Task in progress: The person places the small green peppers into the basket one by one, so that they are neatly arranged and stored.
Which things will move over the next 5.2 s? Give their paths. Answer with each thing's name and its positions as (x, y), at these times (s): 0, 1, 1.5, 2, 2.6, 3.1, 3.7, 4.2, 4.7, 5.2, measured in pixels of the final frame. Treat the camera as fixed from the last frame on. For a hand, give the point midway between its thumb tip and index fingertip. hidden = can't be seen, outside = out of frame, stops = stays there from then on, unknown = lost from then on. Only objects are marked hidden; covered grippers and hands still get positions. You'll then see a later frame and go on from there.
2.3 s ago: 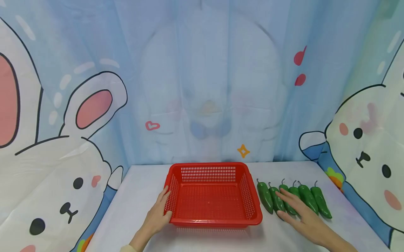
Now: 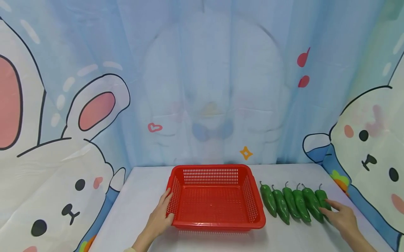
small green pepper: (324, 202) (324, 202) (323, 200) (324, 199) (325, 198) (316, 195) (290, 190) (268, 185) (250, 184) (239, 185)

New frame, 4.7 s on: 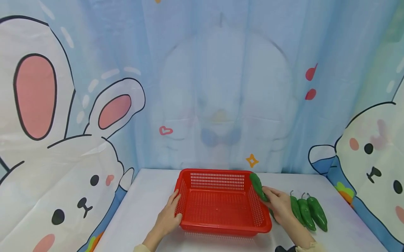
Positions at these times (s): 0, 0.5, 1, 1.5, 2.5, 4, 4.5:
small green pepper: (258, 187) (247, 188) (231, 188) (211, 192) (200, 198) (190, 206) (189, 205)
right hand: (272, 186) (263, 186) (246, 185) (227, 189) (214, 193) (204, 205) (202, 205)

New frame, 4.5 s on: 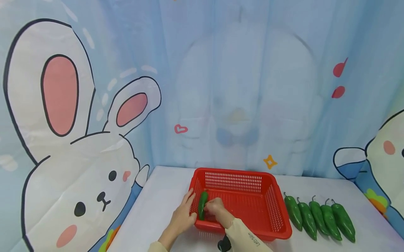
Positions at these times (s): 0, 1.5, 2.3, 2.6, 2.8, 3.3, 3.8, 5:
right hand: (217, 206) (233, 193) (257, 190) (265, 191) (269, 191) (294, 183) (319, 182) (358, 197)

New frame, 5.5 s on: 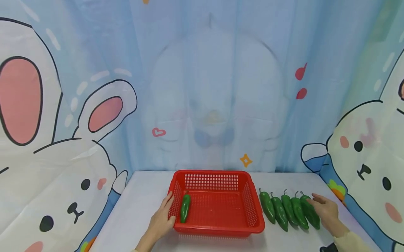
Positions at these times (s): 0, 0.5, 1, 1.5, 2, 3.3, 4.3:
plump green pepper: (310, 211) (309, 211) (309, 210) (309, 211) (310, 210) (300, 196) (276, 186)
right hand: (319, 196) (320, 201) (321, 206) (324, 208) (325, 208) (316, 192) (292, 182)

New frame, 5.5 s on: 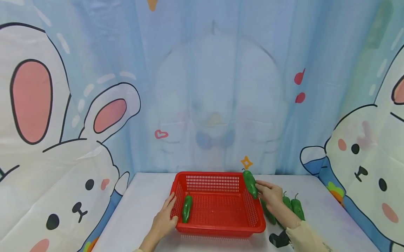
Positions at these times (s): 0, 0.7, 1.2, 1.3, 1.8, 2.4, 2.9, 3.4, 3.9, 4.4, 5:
plump green pepper: (250, 183) (237, 187) (229, 188) (227, 188) (219, 191) (211, 196) (203, 201) (200, 204) (198, 204) (198, 205) (196, 207)
right hand: (266, 182) (253, 184) (245, 185) (243, 185) (235, 187) (227, 192) (219, 195) (216, 198) (214, 199) (213, 200) (211, 203)

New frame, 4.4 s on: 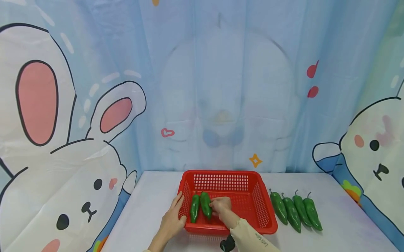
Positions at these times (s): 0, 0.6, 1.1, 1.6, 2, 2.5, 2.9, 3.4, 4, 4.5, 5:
right hand: (221, 200) (219, 202) (218, 205) (218, 205) (218, 203) (221, 199) (222, 194) (225, 194) (234, 189) (247, 187) (258, 185)

